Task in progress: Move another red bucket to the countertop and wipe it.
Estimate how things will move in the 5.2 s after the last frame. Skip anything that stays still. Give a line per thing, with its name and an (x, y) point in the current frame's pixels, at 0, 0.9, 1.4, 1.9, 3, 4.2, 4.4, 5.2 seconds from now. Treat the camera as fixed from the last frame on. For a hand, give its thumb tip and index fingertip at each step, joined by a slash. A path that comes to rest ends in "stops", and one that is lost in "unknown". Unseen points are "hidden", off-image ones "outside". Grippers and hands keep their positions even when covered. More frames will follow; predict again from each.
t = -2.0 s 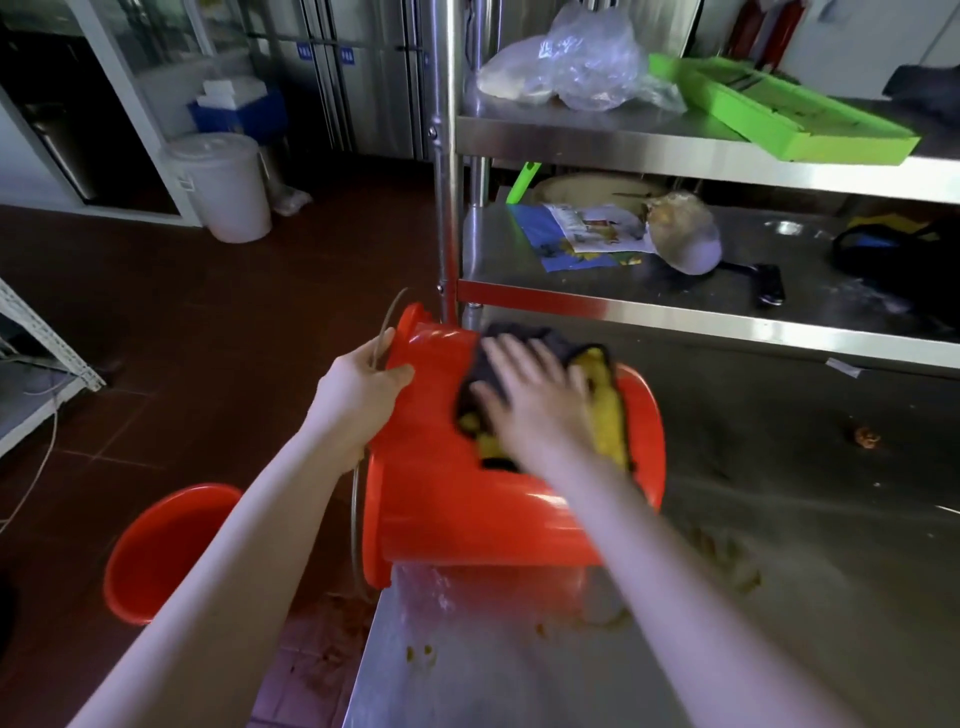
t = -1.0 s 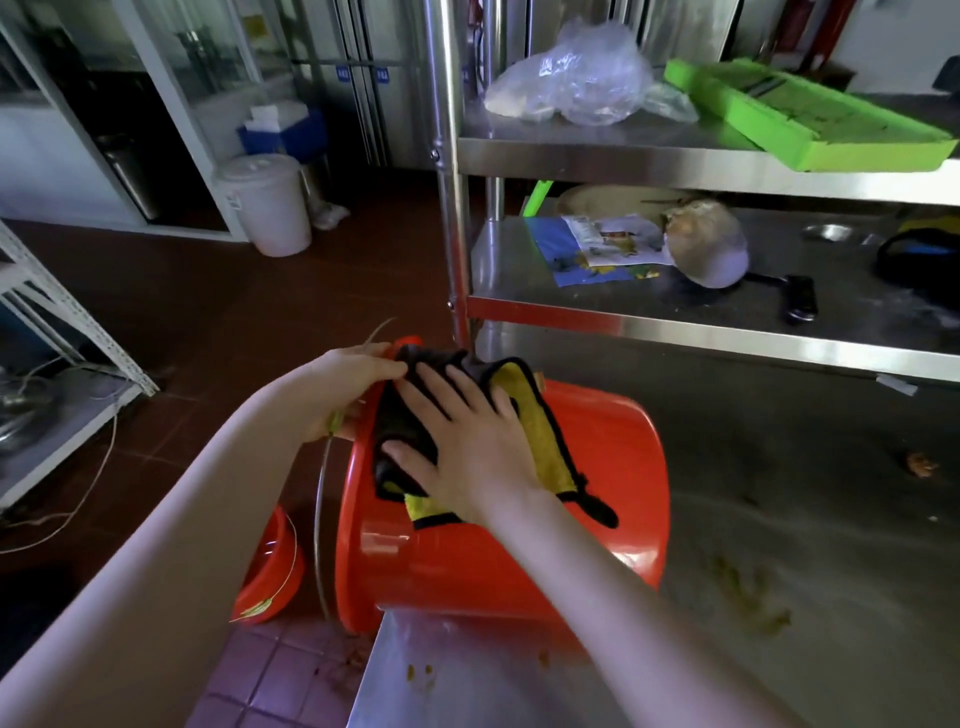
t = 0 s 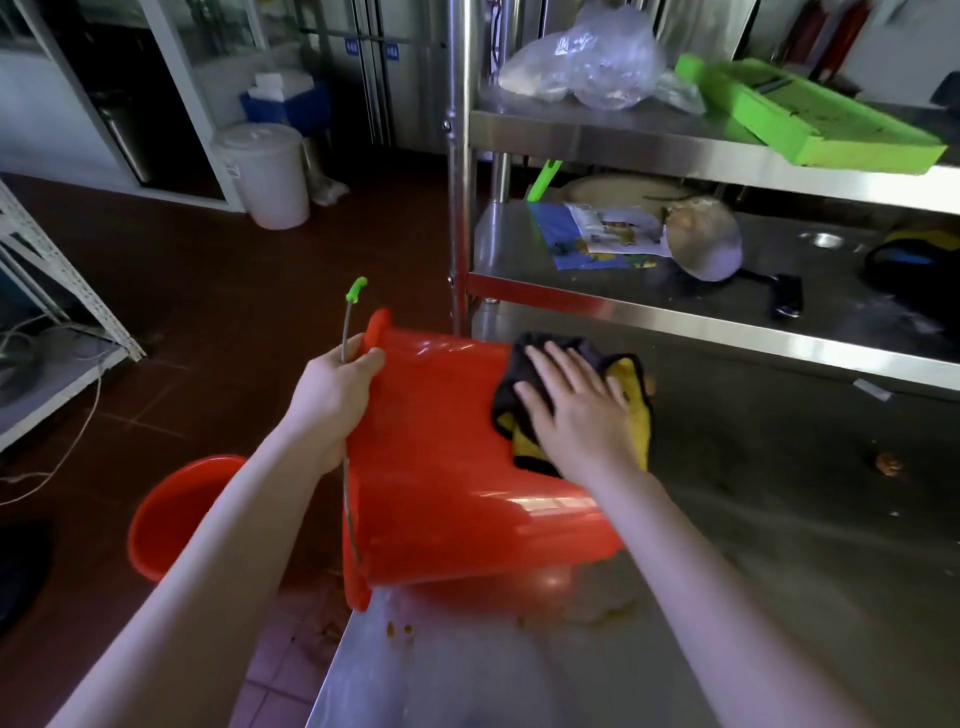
red plastic bucket: (483, 458) (476, 444) (501, 439) (486, 440) (477, 449) (491, 399) (493, 419) (474, 436)
black and yellow cloth: (573, 408) (569, 401) (489, 398) (540, 382) (470, 342) (491, 333) (498, 350) (559, 391)
left hand: (378, 349)/(374, 332) (373, 443)/(361, 408) (400, 342)/(406, 328) (377, 312)/(381, 329) (369, 305)/(367, 322) (389, 424)/(385, 416) (369, 403)/(365, 426) (382, 325)/(375, 330)
right hand: (523, 385)/(531, 349) (519, 382)/(529, 345) (432, 407)/(436, 354) (484, 381)/(493, 337) (412, 324)/(426, 311) (445, 316)/(457, 289) (454, 338)/(464, 304) (518, 380)/(534, 342)

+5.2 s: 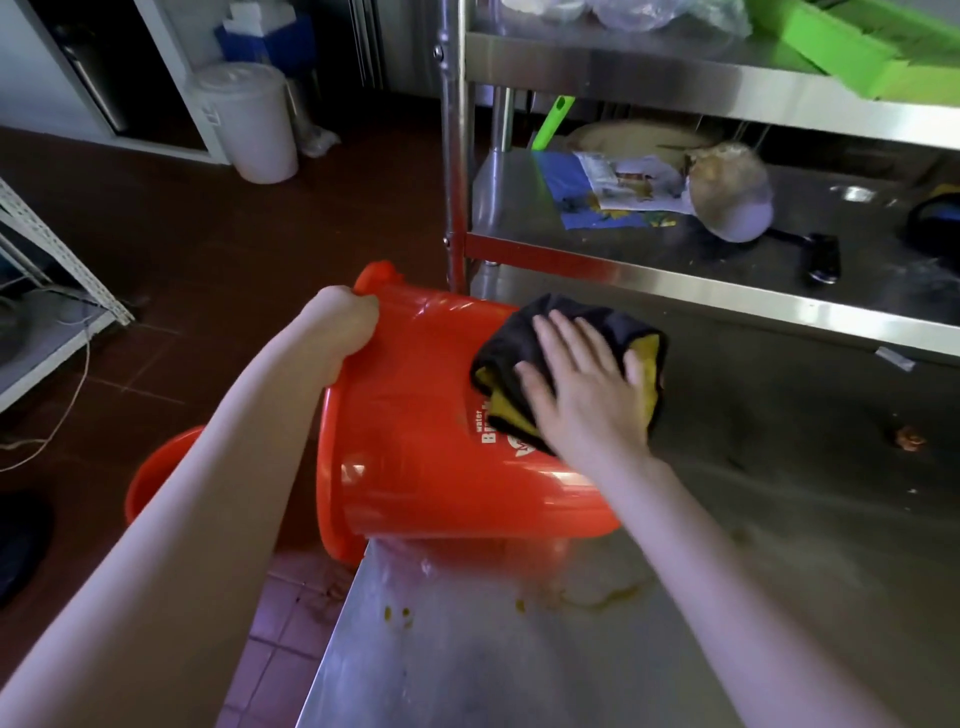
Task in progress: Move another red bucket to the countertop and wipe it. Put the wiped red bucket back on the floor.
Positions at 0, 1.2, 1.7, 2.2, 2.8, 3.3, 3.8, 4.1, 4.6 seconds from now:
red plastic bucket: (473, 417) (480, 393) (465, 381) (481, 380) (436, 355) (268, 332) (132, 541) outside (37, 580)
black and yellow cloth: (570, 375) (578, 395) (581, 390) (467, 345) (576, 442) (538, 588) (546, 580) stops
left hand: (368, 295)/(362, 300) (387, 303)/(387, 319) (377, 282)/(365, 289) (376, 270)/(381, 298) (380, 342)/(372, 306) (277, 435)/(280, 382) (142, 706)/(151, 672) outside outside
right hand: (523, 360)/(540, 314) (563, 411)/(579, 358) (573, 405)/(585, 354) (411, 342)/(411, 282) (561, 429)/(552, 410) (513, 553)/(505, 523) (289, 559)/(337, 498) (163, 587)/(253, 503) (137, 584)/(203, 526)

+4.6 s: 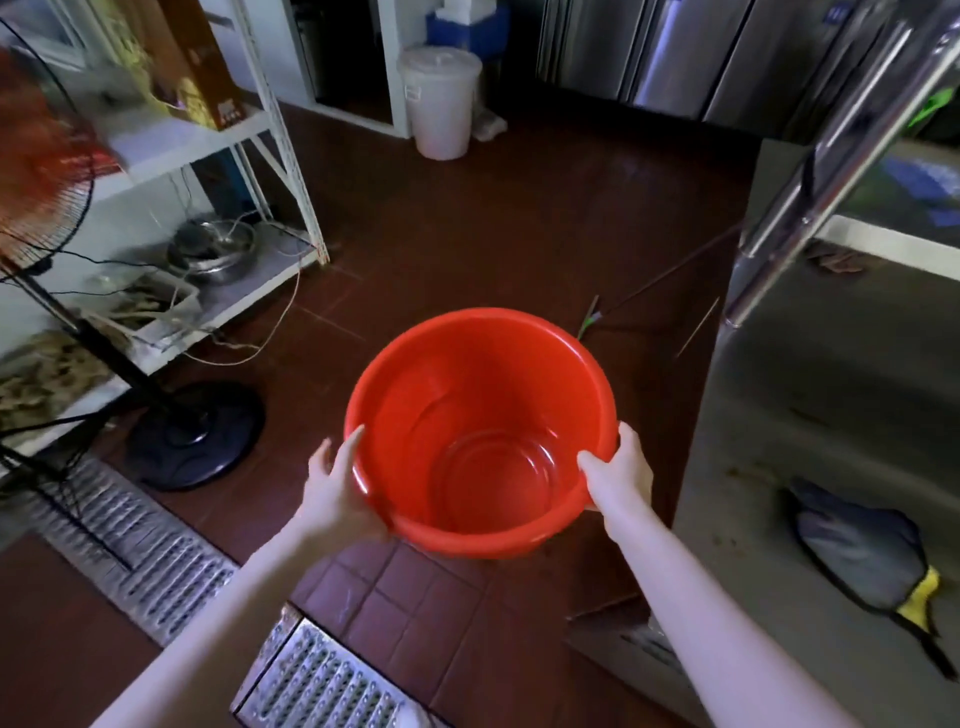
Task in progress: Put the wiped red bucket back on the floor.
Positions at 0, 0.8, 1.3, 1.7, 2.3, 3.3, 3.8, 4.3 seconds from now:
red plastic bucket: (482, 431) (509, 476) (510, 510) (515, 512) (534, 521) stops
red plastic bucket: (424, 410) (424, 410) (424, 410) (424, 410) (424, 410) (418, 398) (509, 393) (575, 407)
left hand: (393, 540)/(362, 428) (440, 506)/(427, 485) (455, 526)/(446, 511) (464, 531)/(455, 513) (478, 517)/(476, 497) (394, 440)/(377, 432) (477, 428)/(472, 413) (543, 436)/(540, 420)
right hand: (582, 450)/(617, 419) (581, 490)/(592, 475) (566, 527)/(578, 516) (568, 535)/(584, 513) (572, 555)/(572, 558) (448, 435)/(449, 432) (527, 436)/(532, 436) (586, 462)/(591, 457)

